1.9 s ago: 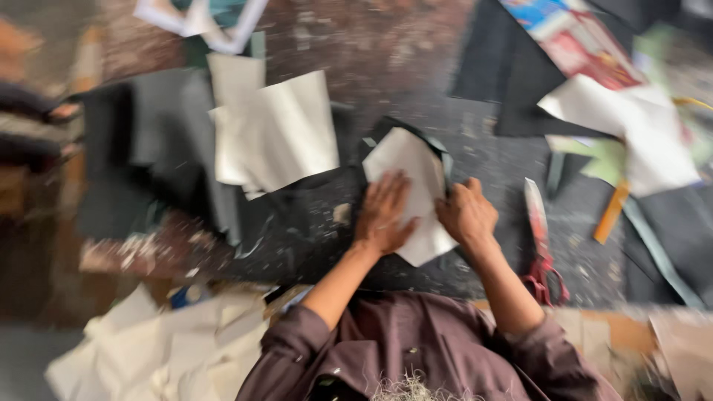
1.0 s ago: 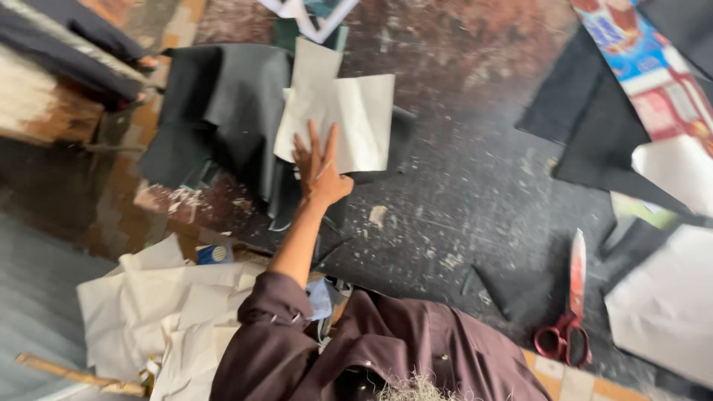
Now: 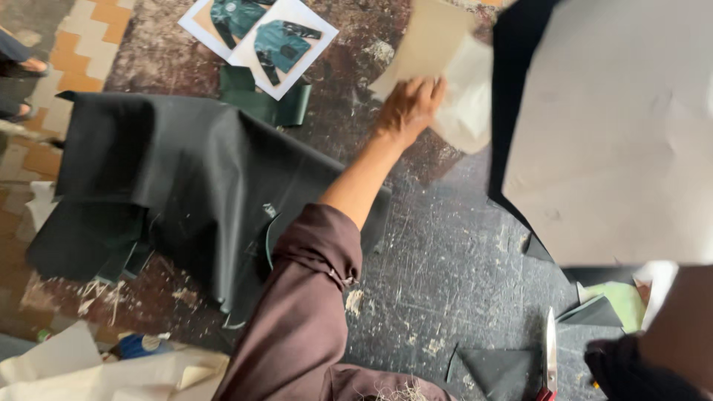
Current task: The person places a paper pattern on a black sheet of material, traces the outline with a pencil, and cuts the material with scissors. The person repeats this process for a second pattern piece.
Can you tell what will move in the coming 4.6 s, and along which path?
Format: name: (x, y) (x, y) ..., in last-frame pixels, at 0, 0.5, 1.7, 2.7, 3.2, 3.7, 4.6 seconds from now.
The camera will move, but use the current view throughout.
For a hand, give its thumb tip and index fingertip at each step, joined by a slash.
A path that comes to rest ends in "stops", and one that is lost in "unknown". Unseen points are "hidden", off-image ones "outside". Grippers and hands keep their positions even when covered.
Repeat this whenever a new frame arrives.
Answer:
paper pattern with matching black leather piece: (607, 139) (450, 108) stops
stack of cream paper patterns: (443, 76) (500, 113) stops
curved white paper pattern: (660, 284) (660, 284) (662, 266) (449, 324) (436, 310) (432, 293) (511, 315)
red-handled scissors: (549, 362) (549, 362) (549, 362) (549, 362) (549, 362) (534, 378) outside
left hand: (424, 96)/(437, 77) (376, 222)/(380, 201) (401, 381)/(402, 368) (401, 332)/(401, 305) (390, 323)/(389, 290) (391, 310)/(388, 276) (456, 337)/(452, 298)
right hand: (689, 197)/(699, 179) (504, 187)/(521, 171) (683, 289)/(683, 293) (557, 313)/(568, 317) unknown

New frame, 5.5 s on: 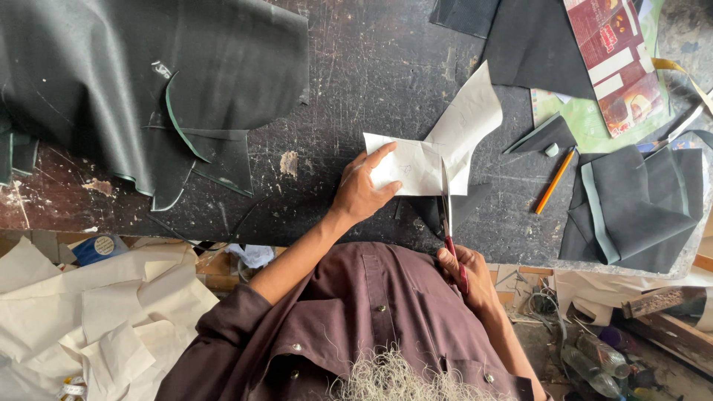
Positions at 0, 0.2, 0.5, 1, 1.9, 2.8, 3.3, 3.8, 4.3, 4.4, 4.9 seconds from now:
curved white paper pattern: (457, 139) (458, 138) (459, 137) (461, 137) (469, 127) (527, 163) (606, 191) (605, 180) stops
red-handled scissors: (449, 236) (449, 236) (447, 236) (446, 225) (482, 233) (556, 102) (658, 176) (634, 166) (628, 192) stops
left hand: (398, 185)/(392, 142) (398, 184)/(393, 142) (398, 183)/(393, 142) (397, 183)/(392, 142) (368, 178)/(362, 142) (367, 183)/(366, 152) (368, 179)/(368, 147) (367, 182)/(367, 151) (370, 182)/(372, 152) stops
right hand: (440, 250)/(444, 269) (438, 250)/(443, 268) (435, 250)/(444, 272) (434, 235)/(442, 259) (473, 263)/(481, 262) (543, 148)/(564, 145) (625, 194)/(654, 207) (598, 210)/(614, 193) (464, 198)/(486, 186) (463, 197)/(484, 184) (460, 204)/(487, 186)

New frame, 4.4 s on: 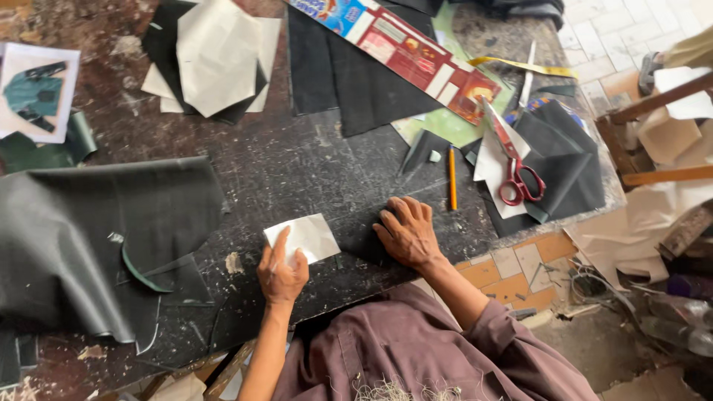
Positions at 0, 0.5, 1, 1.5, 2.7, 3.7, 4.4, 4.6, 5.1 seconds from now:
small rectangular paper pattern: (304, 239) (305, 239) (306, 239) (307, 238) (307, 241) (417, 209) (469, 208) stops
left hand: (298, 249)/(288, 226) (304, 251)/(287, 227) (304, 247)/(291, 227) (304, 247)/(292, 228) (301, 249)/(284, 231) (417, 219)/(418, 200) (458, 221)/(452, 200) stops
right hand: (378, 228)/(384, 211) (378, 235)/(388, 211) (379, 233)/(387, 209) (382, 231)/(388, 212) (378, 225)/(383, 210) (484, 218)/(484, 211) (521, 208)/(522, 208) stops

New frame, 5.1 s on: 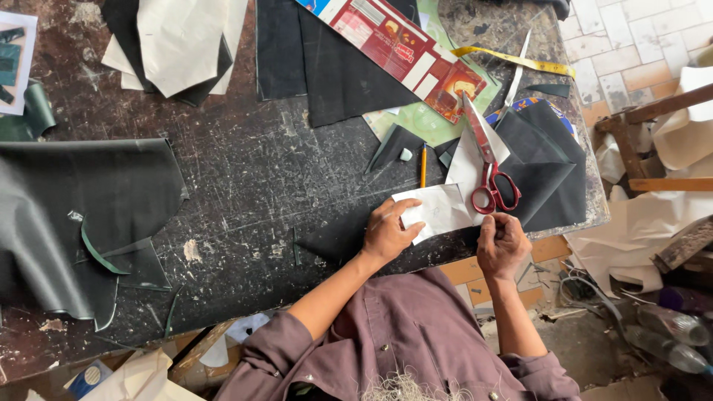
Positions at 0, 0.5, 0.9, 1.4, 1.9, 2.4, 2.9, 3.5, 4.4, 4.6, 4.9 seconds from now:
small rectangular paper pattern: (435, 212) (430, 212) (421, 223) (293, 233) (258, 227) (264, 232) (220, 252) (249, 230) (453, 232) (482, 214) (480, 214)
red-handled scissors: (489, 164) (489, 164) (489, 164) (489, 164) (489, 164) (489, 164) (489, 164) (489, 164) (489, 164) (487, 149) (483, 152)
thin green-backed leather strip: (96, 253) (96, 253) (96, 253) (96, 253) (96, 253) (140, 250) (135, 235) stops
left hand: (421, 224)/(417, 202) (420, 225)/(416, 203) (412, 234)/(409, 210) (252, 259)/(241, 232) (125, 271)/(83, 254) (138, 275)/(143, 265) (206, 254)/(192, 226) (236, 236)/(226, 235) (431, 221)/(428, 210) (480, 202)/(485, 193) (474, 194)/(480, 190)
right hand: (489, 215)/(489, 218) (489, 216)/(490, 221) (488, 227)/(498, 222) (325, 224)/(329, 213) (269, 226)/(275, 216) (276, 228)/(283, 218) (247, 241)/(249, 235) (452, 206)/(455, 199) (559, 187)/(580, 182) (562, 183)/(575, 184) (548, 176)/(570, 181)

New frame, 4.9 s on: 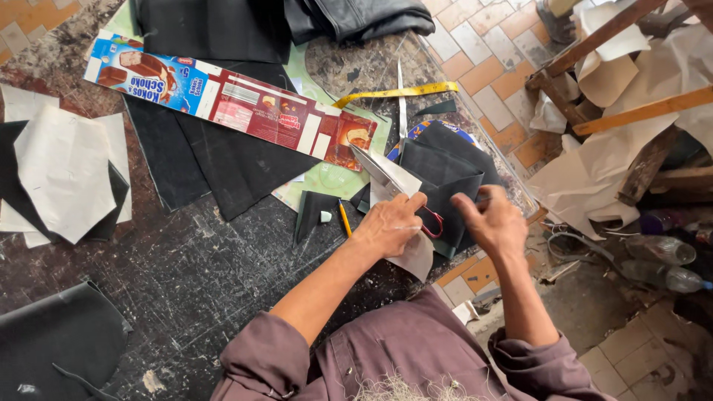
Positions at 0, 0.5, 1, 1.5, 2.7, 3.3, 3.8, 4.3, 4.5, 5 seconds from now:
small rectangular paper pattern: (414, 256) (410, 258) (313, 339) outside (219, 338) (215, 328) (158, 355) (159, 359) (158, 371) outside
red-handled scissors: (399, 192) (391, 199) (390, 209) (389, 220) (389, 220) (389, 220) (406, 187) (257, 297) (196, 342) outside
curved black leather offcut: (448, 184) (457, 184) (301, 267) (147, 358) (230, 300) (212, 306) stops
triangular black leather scrap: (268, 338) (268, 338) (268, 338) (268, 338) (268, 338) (323, 325) (331, 316) stops
left hand: (402, 237)/(407, 232) (395, 238)/(402, 233) (298, 345)/(308, 326) outside/(212, 400) (199, 355)/(196, 355) (190, 346)/(184, 343) (145, 374)/(140, 375) (137, 387)/(135, 383) outside/(124, 393) outside
right hand: (464, 200)/(487, 196) (499, 186)/(509, 182) (350, 241)/(347, 217) (200, 372)/(162, 364) (296, 268)/(309, 261) (333, 300)/(339, 290) (416, 198)/(428, 185) unknown

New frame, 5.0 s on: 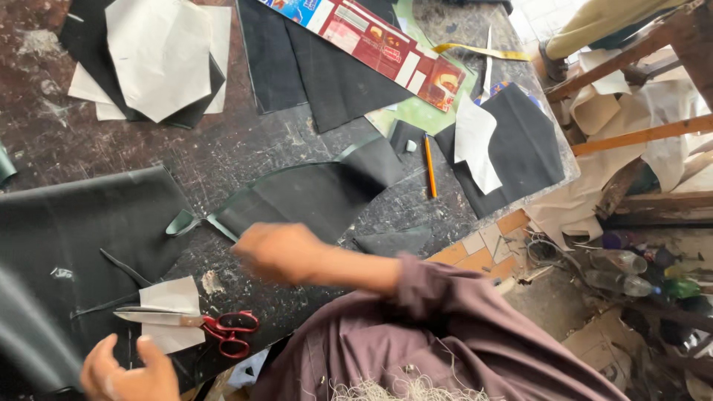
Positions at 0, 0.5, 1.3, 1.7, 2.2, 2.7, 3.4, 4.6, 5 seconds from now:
curved white paper pattern: (476, 143) (472, 147) (409, 188) (308, 225) (273, 225) (276, 226) (276, 223) (303, 220) (305, 218)
curved black leather offcut: (306, 195) (306, 195) (309, 211) (267, 214) (268, 207) stops
left hand: (148, 338)/(126, 340) (292, 256)/(283, 245) (246, 229)/(218, 219) (225, 217)/(177, 197) (248, 229)/(227, 209) (235, 229)/(217, 221) (226, 223)/(207, 217) (258, 248)/(252, 245) (265, 246)/(254, 244)
right hand: (263, 265)/(254, 250) (461, 142)/(488, 121) (406, 174)/(396, 156) (296, 227)/(286, 204) (283, 227)/(277, 189) (311, 215)/(320, 198) (325, 207)/(332, 192) (339, 185)/(342, 173) (342, 183)/(348, 172)

